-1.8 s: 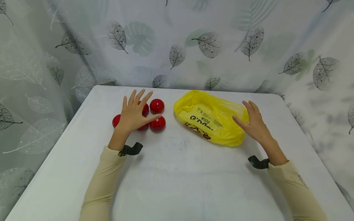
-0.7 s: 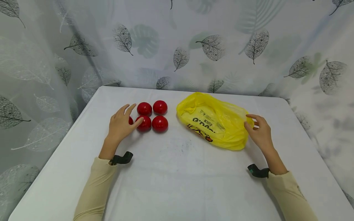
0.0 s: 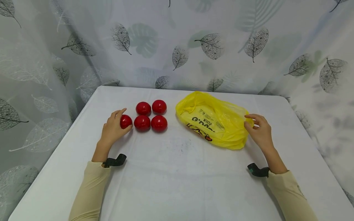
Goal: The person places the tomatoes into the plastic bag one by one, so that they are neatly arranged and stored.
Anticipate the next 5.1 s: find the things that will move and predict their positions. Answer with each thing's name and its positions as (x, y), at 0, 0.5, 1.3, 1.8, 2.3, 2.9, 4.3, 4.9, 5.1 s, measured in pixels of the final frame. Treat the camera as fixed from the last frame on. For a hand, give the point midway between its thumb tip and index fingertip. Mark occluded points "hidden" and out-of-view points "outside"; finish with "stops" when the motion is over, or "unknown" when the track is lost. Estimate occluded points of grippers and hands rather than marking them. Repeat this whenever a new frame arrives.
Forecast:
red tomato: (126, 122) (125, 122) (124, 118) (127, 112) (134, 108) (148, 106) (170, 100) (183, 104) (188, 105)
left hand: (129, 117) (129, 119) (128, 116) (131, 109) (139, 105) (153, 104) (176, 99) (189, 103) (193, 105)

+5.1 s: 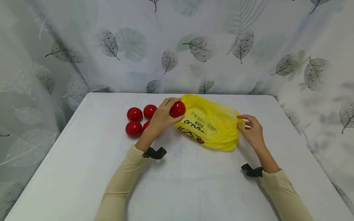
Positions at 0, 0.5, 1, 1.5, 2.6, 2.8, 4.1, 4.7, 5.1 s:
red tomato: (177, 109) (188, 114) (201, 121) (205, 126) (214, 136) stops
left hand: (184, 108) (195, 112) (208, 121) (213, 126) (222, 138) (222, 139) (212, 133) (194, 131) (175, 128)

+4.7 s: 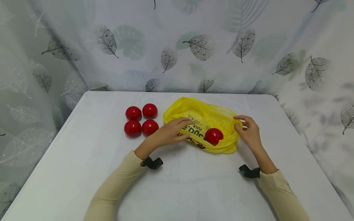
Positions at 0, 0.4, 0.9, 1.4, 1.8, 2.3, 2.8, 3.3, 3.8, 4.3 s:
red tomato: (150, 128) (150, 128) (150, 128) (150, 128) (151, 128) (155, 125) (158, 118) (163, 115) (177, 114) (194, 116)
left hand: (194, 131) (174, 128) (163, 124) (159, 126) (158, 129) (161, 125) (165, 117) (169, 114) (183, 113) (201, 116)

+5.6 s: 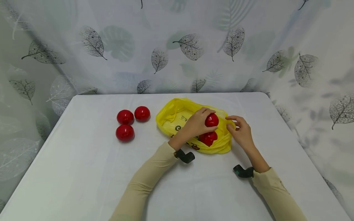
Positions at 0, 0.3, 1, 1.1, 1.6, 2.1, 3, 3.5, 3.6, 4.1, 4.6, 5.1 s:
left hand: (218, 120) (220, 119) (222, 121) (222, 121) (221, 119) (219, 119) (199, 117) (179, 116) (174, 117) (151, 121) (131, 128) (129, 132)

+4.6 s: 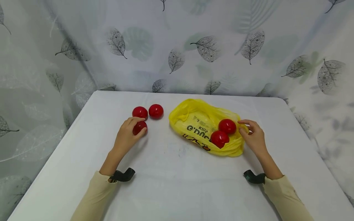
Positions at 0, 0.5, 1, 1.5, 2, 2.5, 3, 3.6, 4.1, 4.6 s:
red tomato: (139, 128) (139, 128) (139, 128) (141, 127) (150, 123) (165, 116) (187, 115) (203, 115) (211, 117) (211, 119)
left hand: (146, 124) (144, 128) (143, 128) (145, 127) (155, 124) (169, 117) (192, 116) (208, 115) (217, 116) (217, 117)

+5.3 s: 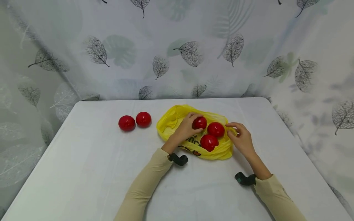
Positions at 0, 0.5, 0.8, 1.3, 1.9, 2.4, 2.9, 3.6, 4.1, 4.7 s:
red tomato: (127, 123) (127, 123) (127, 123) (127, 123) (127, 123) (127, 123) (126, 123) (126, 123) (127, 119) (138, 115)
left hand: (204, 122) (197, 121) (191, 120) (176, 121) (148, 120) (136, 120) (131, 121) (130, 121) (132, 118) (143, 115)

